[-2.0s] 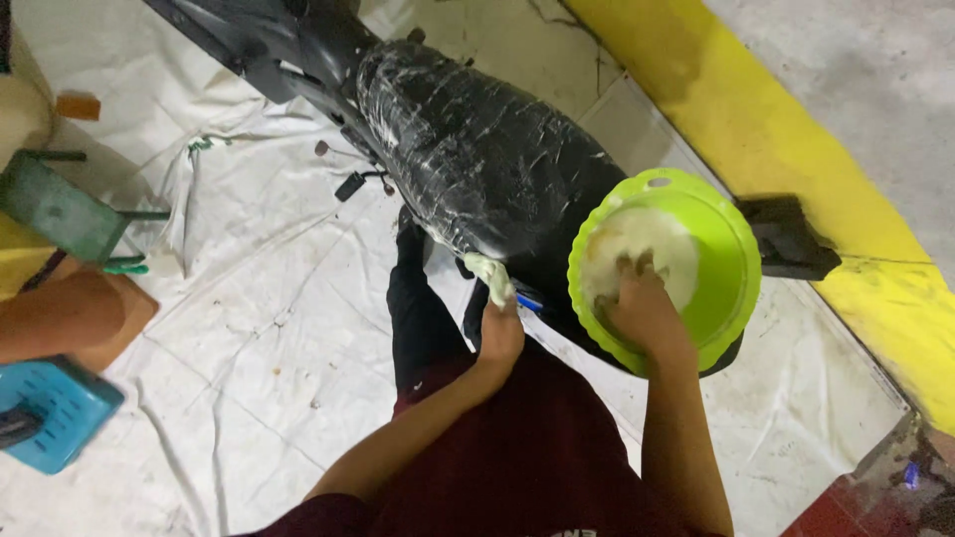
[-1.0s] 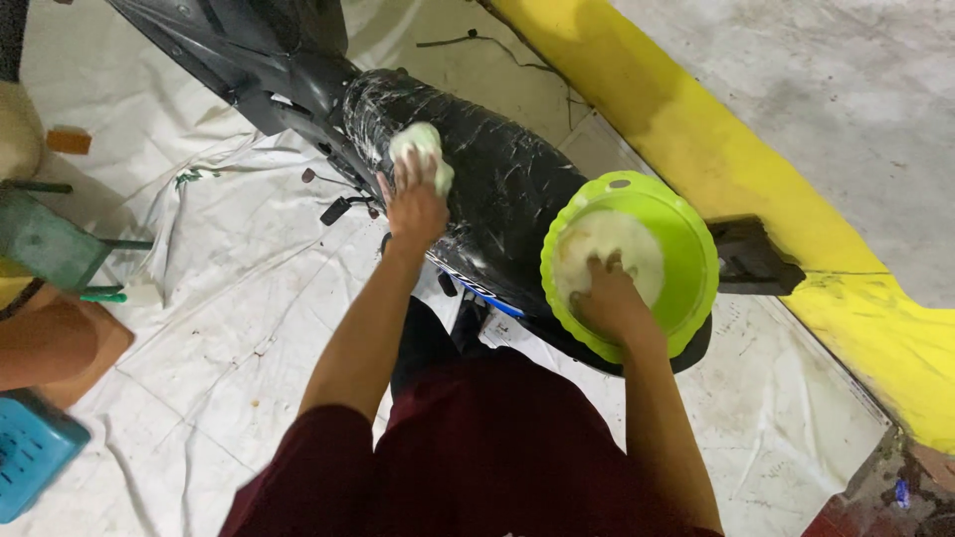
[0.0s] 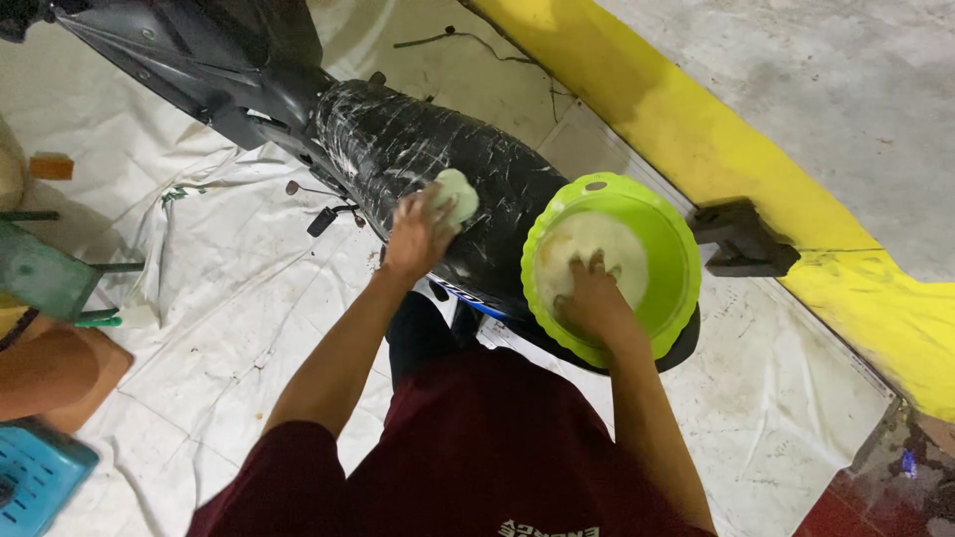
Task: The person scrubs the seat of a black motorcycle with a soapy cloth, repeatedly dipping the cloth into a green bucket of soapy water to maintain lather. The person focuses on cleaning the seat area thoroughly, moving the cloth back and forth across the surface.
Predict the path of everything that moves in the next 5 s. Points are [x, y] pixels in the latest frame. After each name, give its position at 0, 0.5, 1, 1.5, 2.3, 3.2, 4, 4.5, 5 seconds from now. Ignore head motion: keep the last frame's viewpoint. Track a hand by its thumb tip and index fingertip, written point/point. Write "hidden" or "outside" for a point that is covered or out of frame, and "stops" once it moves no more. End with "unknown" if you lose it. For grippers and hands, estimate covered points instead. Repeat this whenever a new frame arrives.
pale green soapy sponge: [452, 200] [480, 190] [445, 157] [348, 87] [347, 72] [357, 107] [431, 160] [412, 167] [544, 212]
left hand: [455, 228]/[455, 205] [487, 220]/[495, 179] [451, 188]/[448, 160] [371, 103]/[365, 78] [379, 81]/[363, 93] [387, 132]/[365, 91] [448, 190]/[429, 144] [428, 193]/[419, 154] [523, 252]/[520, 206]
right hand: [558, 302]/[577, 258] [554, 304]/[575, 259] [549, 295]/[570, 254] [556, 286]/[576, 246] [552, 288]/[576, 249] [554, 291]/[573, 249] [556, 297]/[576, 255] [554, 305]/[574, 262] [548, 300]/[573, 220]

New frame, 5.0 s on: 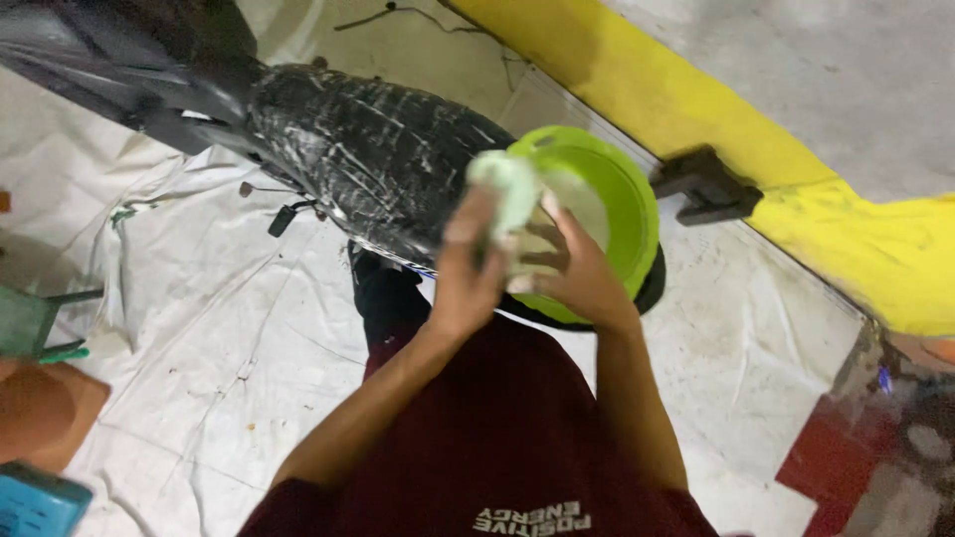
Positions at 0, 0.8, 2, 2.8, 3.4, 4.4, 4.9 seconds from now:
pale green soapy sponge: [504, 191] [580, 198] [553, 222] [531, 205] [370, 136] [423, 99] [339, 86]
left hand: [489, 235]/[478, 187] [530, 215]/[509, 170] [569, 200]/[562, 202] [487, 169]/[513, 158] [406, 173]/[395, 152] [282, 161]/[280, 144] [233, 207]/[225, 192]
right hand: [519, 281]/[535, 195] [596, 228]/[593, 190] [625, 245]/[620, 227] [600, 232]/[601, 212] [600, 234]/[605, 211] [379, 101]/[399, 67] [341, 106]/[325, 88]

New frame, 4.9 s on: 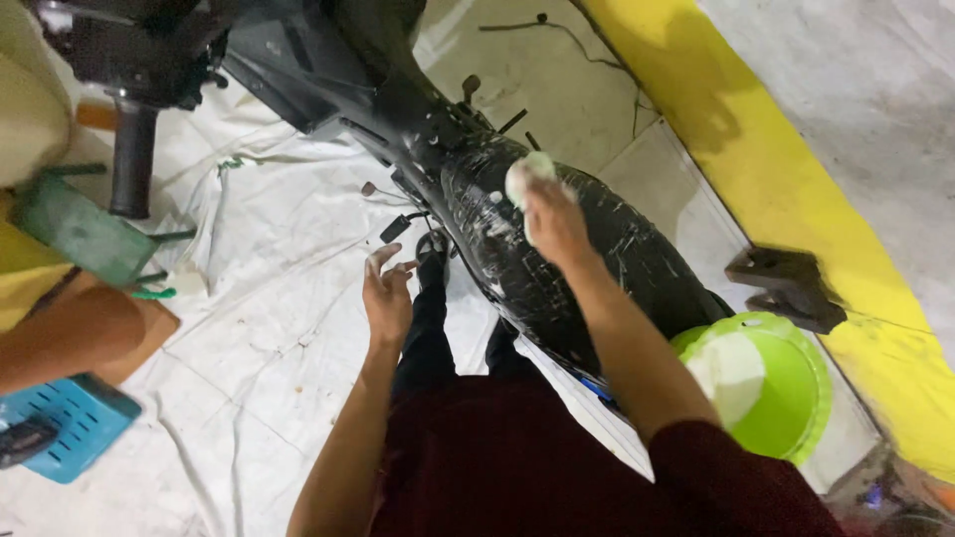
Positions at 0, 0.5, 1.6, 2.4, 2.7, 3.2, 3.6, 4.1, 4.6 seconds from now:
pale green soapy sponge: [533, 182] [489, 161] [544, 305] [766, 383] [755, 399] [618, 309] [578, 210] [582, 217] [589, 318]
left hand: [398, 268]/[393, 249] [393, 275]/[389, 256] [472, 293]/[475, 278] [729, 381]/[723, 340] [751, 373]/[738, 337] [630, 345]/[647, 317] [607, 238]/[599, 202] [572, 258]/[570, 224] [576, 339]/[572, 321]
right hand: [526, 200]/[519, 181] [477, 180]/[469, 156] [559, 323]/[550, 327] [773, 392]/[780, 362] [832, 440]/[793, 397] [726, 423]/[732, 390] [677, 416]/[673, 390] [676, 414]/[686, 370] [669, 413]/[682, 367]

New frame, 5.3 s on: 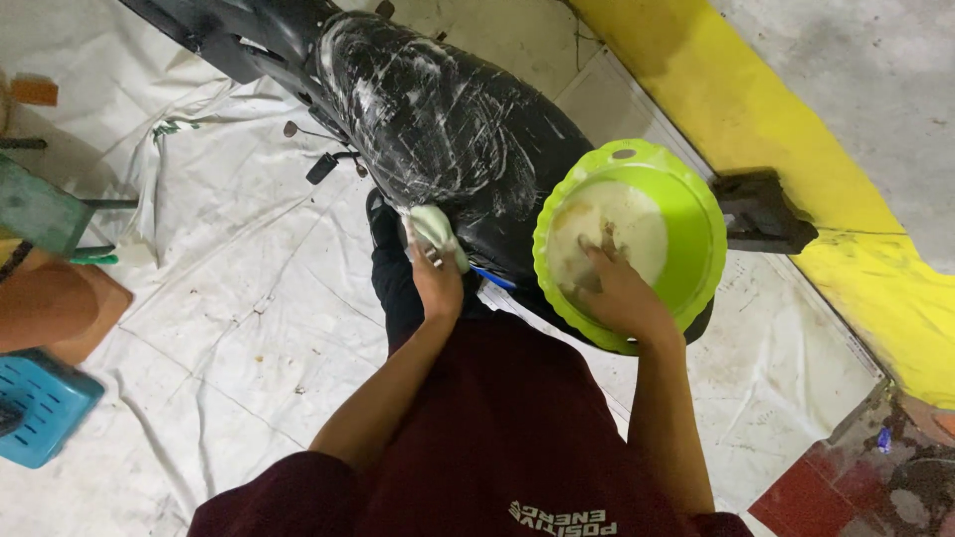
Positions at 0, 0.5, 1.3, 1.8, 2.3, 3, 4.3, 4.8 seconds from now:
pale green soapy sponge: [434, 234] [522, 148] [551, 126] [425, 38] [330, 36] [497, 212] [602, 252] [626, 239]
lime green plastic basin: [630, 246] [626, 252] [630, 249] [634, 249] [647, 243] [651, 253] [663, 254] [663, 254]
left hand: [449, 246]/[421, 232] [509, 176]/[525, 142] [563, 159]/[561, 122] [446, 33]/[421, 48] [335, 33]/[325, 42] [514, 232]/[499, 188] [551, 217]/[597, 212] [565, 228]/[586, 214]
right hand: [574, 292]/[582, 239] [567, 296]/[581, 245] [573, 295]/[580, 242] [571, 287]/[583, 238] [583, 280]/[596, 235] [592, 293]/[599, 245] [586, 294]/[628, 221] [622, 257]/[640, 222]

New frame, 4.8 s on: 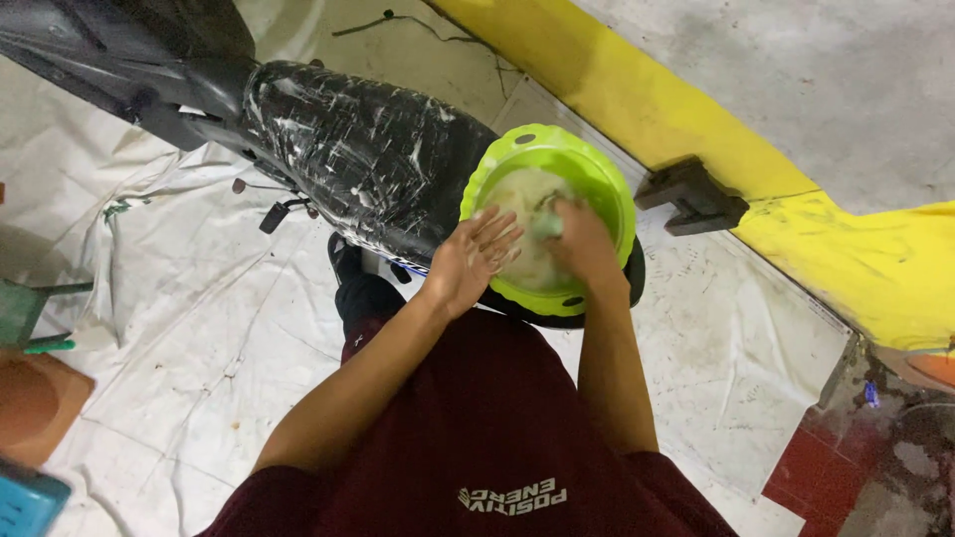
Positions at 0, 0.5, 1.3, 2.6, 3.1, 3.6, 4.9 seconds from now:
pale green soapy sponge: [546, 225] [552, 213] [511, 218] [408, 134] [450, 117] [420, 190] [440, 195]
lime green plastic basin: [548, 221] [548, 221] [548, 221] [554, 230] [552, 225] [555, 225] [563, 241]
left hand: [473, 217]/[497, 205] [510, 217]/[522, 198] [486, 195]/[503, 175] [442, 156]/[425, 111] [483, 140]/[463, 99] [391, 98]/[385, 63] [447, 220]/[442, 180]
right hand: [543, 241]/[552, 206] [607, 207]/[563, 166] [511, 251]/[517, 223] [505, 270]/[507, 258] [505, 270]/[510, 223] [503, 265]/[513, 224] [510, 280]/[518, 239]

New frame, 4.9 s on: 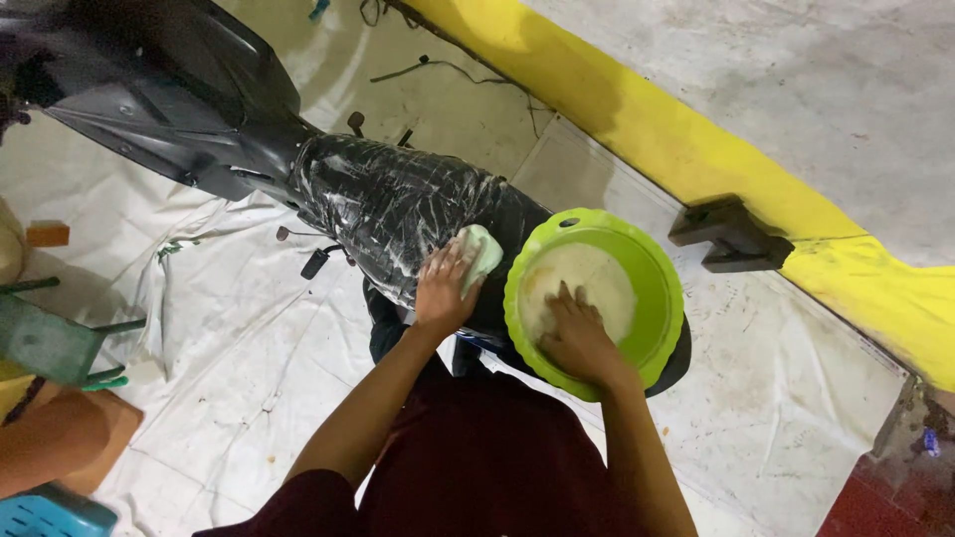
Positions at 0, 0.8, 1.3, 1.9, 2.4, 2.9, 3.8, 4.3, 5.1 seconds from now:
pale green soapy sponge: [475, 255] [480, 271] [478, 254] [481, 185] [389, 141] [304, 170] [359, 207] [452, 276] [400, 213]
left hand: [481, 279]/[477, 242] [486, 308]/[493, 271] [488, 292]/[491, 252] [488, 215]/[491, 179] [402, 145]/[388, 141] [326, 179]/[305, 170] [387, 220]/[354, 207] [453, 303]/[461, 270] [410, 245]/[399, 216]
right hand: [542, 340]/[550, 297] [542, 340]/[550, 298] [546, 334]/[552, 295] [544, 326]/[551, 294] [546, 318]/[551, 297] [541, 320]/[545, 300] [544, 334]/[547, 296] stops

